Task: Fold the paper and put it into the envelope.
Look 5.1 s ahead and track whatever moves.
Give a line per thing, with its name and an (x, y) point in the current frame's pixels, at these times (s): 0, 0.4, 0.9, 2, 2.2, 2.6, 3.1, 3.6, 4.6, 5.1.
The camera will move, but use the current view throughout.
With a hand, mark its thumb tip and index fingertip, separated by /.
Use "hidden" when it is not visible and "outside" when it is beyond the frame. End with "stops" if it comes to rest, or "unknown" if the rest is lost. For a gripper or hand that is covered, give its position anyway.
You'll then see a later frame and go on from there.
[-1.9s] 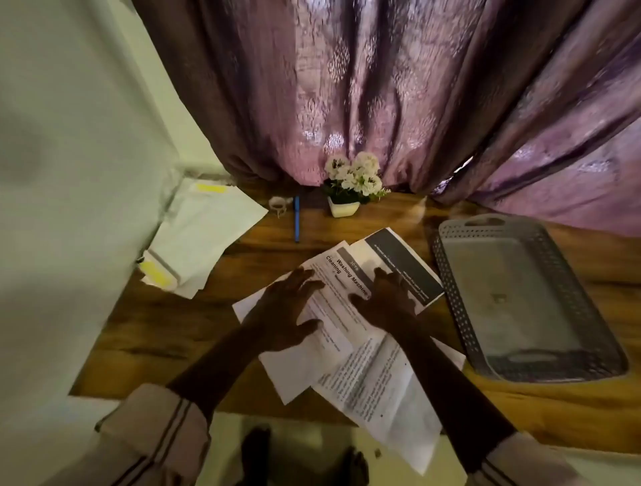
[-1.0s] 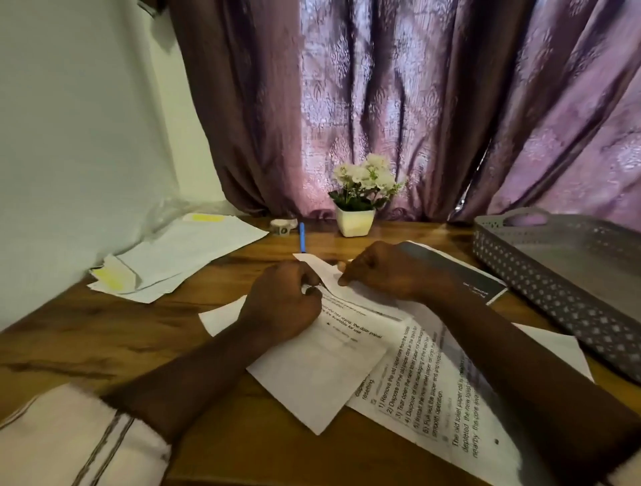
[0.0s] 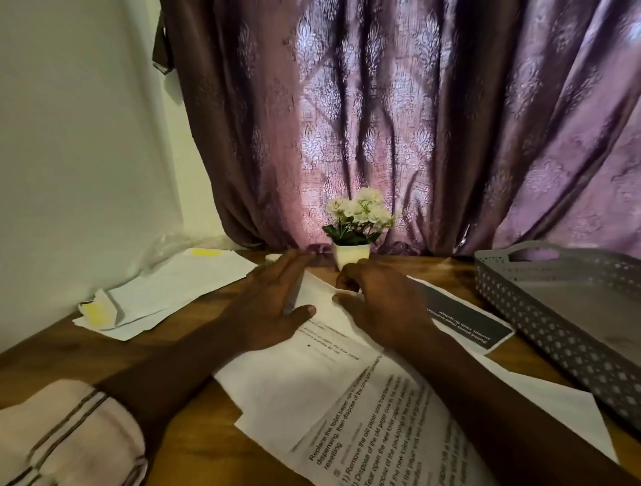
white printed instruction sheet: (306, 351) (315, 353) (307, 363) (318, 295) (307, 301) (298, 330) (259, 336) (256, 336) (248, 348) (248, 348)
white envelope with yellow flap strip: (155, 286) (155, 286) (155, 286) (155, 286) (155, 286) (155, 286) (155, 286) (148, 286) (388, 261) (393, 315)
left hand: (318, 303)/(313, 255) (305, 313)/(305, 304) (328, 298)/(320, 306) (327, 301)/(309, 289) (330, 297)/(325, 274) (308, 287)/(287, 306) (250, 286)/(239, 292) (225, 287)/(209, 281) (322, 313)/(327, 276) (300, 309)/(312, 307)
right hand: (332, 294)/(340, 289) (341, 280)/(353, 298) (322, 301)/(329, 302) (350, 286)/(349, 263) (346, 301)/(341, 276) (340, 291)/(333, 285) (294, 325)/(297, 311) (293, 319)/(293, 312) (429, 259)/(435, 254) (310, 324)/(325, 290)

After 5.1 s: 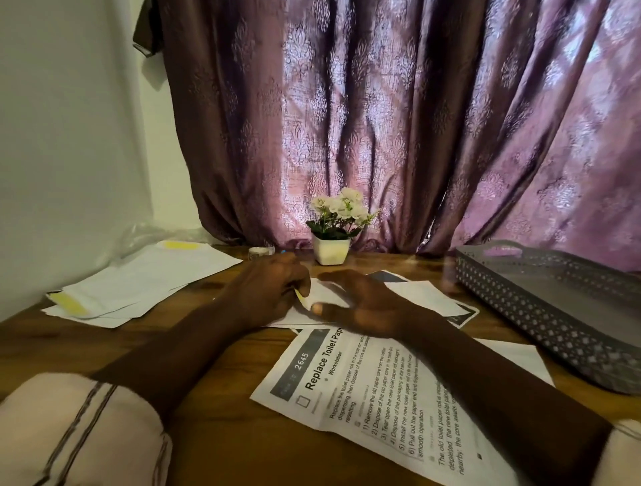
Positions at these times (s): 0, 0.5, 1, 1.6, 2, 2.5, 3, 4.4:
white printed instruction sheet: (288, 321) (288, 321) (288, 321) (288, 321) (288, 321) (256, 319) (243, 256) (260, 270)
white envelope with yellow flap strip: (381, 298) (382, 290) (375, 297) (342, 294) (337, 292) (345, 291) (355, 286) (342, 287)
left hand: (295, 294)/(308, 292) (314, 271)/(308, 300) (311, 276)/(305, 278) (302, 265)/(314, 268) (298, 235)/(315, 257) (279, 313)/(269, 291) (241, 245)/(233, 247) (276, 274)/(265, 245)
right hand: (310, 306)/(316, 278) (312, 313)/(316, 273) (294, 322)/(303, 275) (306, 323)/(317, 253) (307, 320)/(315, 255) (317, 309)/(326, 261) (322, 304)/(338, 255) (306, 307)/(319, 253)

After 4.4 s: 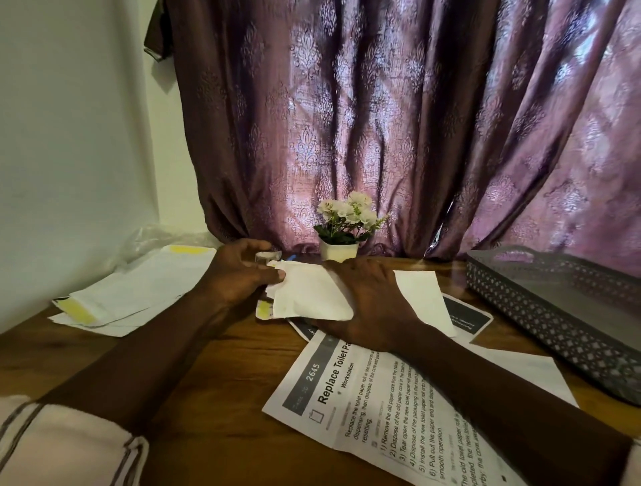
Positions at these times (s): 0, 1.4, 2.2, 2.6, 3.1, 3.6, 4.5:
white envelope with yellow flap strip: (356, 298) (348, 320) (358, 316) (365, 315) (352, 303) (304, 307) (324, 309)
left hand: (284, 281)/(273, 251) (266, 286)/(255, 284) (270, 308)/(285, 305) (285, 324)/(288, 292) (291, 309)/(281, 249) (232, 303)/(251, 311) (300, 319)/(284, 288)
right hand: (315, 316)/(328, 260) (310, 321)/(309, 295) (315, 314)/(311, 295) (313, 315)/(315, 293) (342, 285)/(357, 267) (315, 319)/(312, 310) (315, 309)/(343, 286)

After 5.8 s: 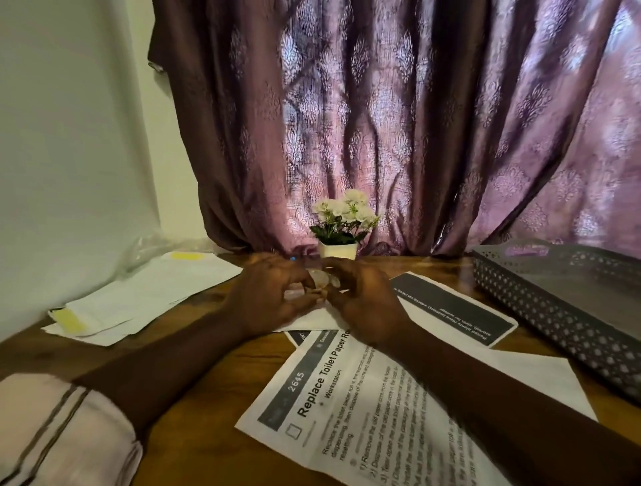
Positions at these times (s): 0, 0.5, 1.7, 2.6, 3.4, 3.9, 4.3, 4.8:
white envelope with yellow flap strip: (316, 317) (316, 317) (316, 317) (316, 310) (319, 312) (320, 311) (325, 312) (329, 311)
small roll of stamps: (317, 282) (322, 281) (261, 260) stops
small dark postage stamp: hidden (359, 270) (335, 279) (360, 276) (366, 293) stops
left hand: (322, 296)/(311, 286) (326, 297)/(316, 286) (331, 302)/(324, 291) (330, 302)/(330, 294) stops
right hand: (327, 290)/(319, 266) (364, 278)/(354, 265) (341, 281)/(333, 277) (367, 274)/(361, 270) (366, 297)/(371, 290) (363, 296)/(377, 287) (368, 295)/(368, 294) (378, 283)/(376, 288)

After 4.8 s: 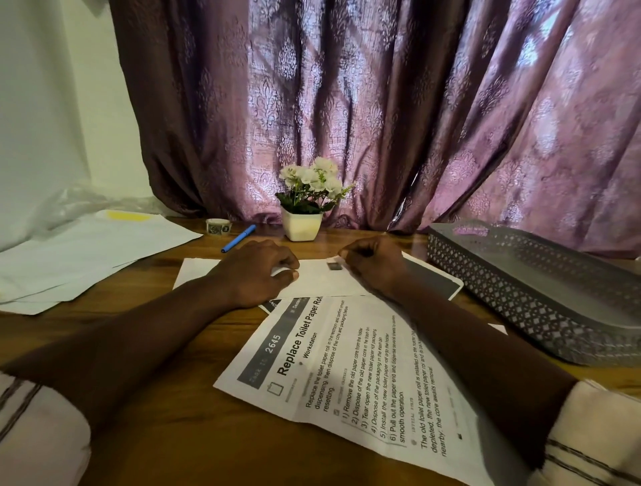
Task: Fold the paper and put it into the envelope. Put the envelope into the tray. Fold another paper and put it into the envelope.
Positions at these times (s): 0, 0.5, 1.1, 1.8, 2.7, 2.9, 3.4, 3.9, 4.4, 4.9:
white envelope with yellow flap strip: (302, 279) (303, 279) (293, 273) (296, 226) (543, 268) (523, 272) stops
small dark postage stamp: (335, 266) (333, 266) (330, 263) (380, 212) hidden hidden hidden hidden hidden hidden
printed sheet with dark bands, numbered 2758: (429, 281) (429, 281) (429, 281) (429, 281) (429, 281) (429, 281) (359, 283) (324, 267) (272, 236) (256, 230)
left hand: (298, 273)/(300, 263) (298, 273)/(298, 263) (297, 267)/(285, 255) (327, 247)/(342, 211) (373, 313)/(365, 310) (374, 313)/(370, 309) (327, 278)/(315, 271) (302, 275)/(287, 262) (241, 185)/(235, 184) (218, 205)/(225, 199)
right hand: (343, 254)/(341, 259) (338, 265)/(336, 263) (327, 261)/(335, 277) (389, 215)/(385, 216) (606, 302)/(609, 290) (574, 273)/(586, 261) (363, 261)/(364, 264) (347, 262)/(355, 254) (324, 231)/(328, 215) (388, 201)/(343, 212)

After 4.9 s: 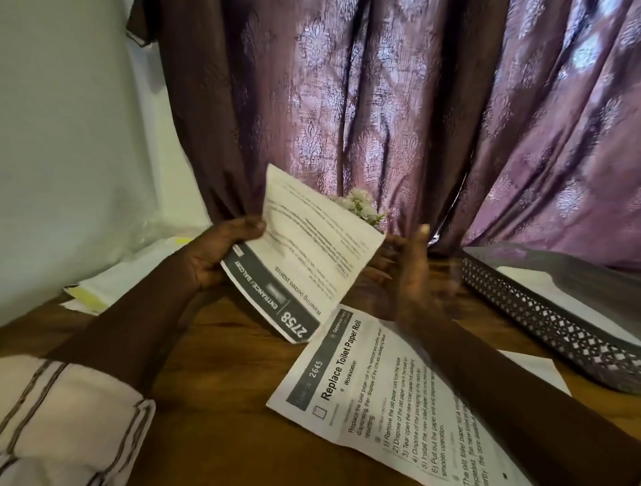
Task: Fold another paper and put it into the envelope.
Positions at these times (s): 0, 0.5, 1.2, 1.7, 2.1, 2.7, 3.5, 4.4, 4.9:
printed sheet with dark bands, numbered 2758: (306, 256) (319, 335) (339, 339) (341, 328) (338, 333) (332, 328) (307, 323) (311, 319) (339, 335)
left hand: (272, 234)/(275, 228) (280, 292)/(281, 285) (308, 252)/(314, 267) (324, 303)/(327, 285) (331, 291)/(332, 275) (311, 317)/(261, 301) (278, 309)/(253, 290) (279, 304)/(290, 253) (321, 337)/(324, 313)
right hand: (421, 228)/(379, 238) (335, 261)/(333, 240) (306, 310)/(308, 295) (329, 299)/(339, 285) (331, 299)/(341, 282) (344, 286)/(365, 289) (327, 301)/(334, 291) (326, 304)/(336, 286) (341, 292)/(334, 295)

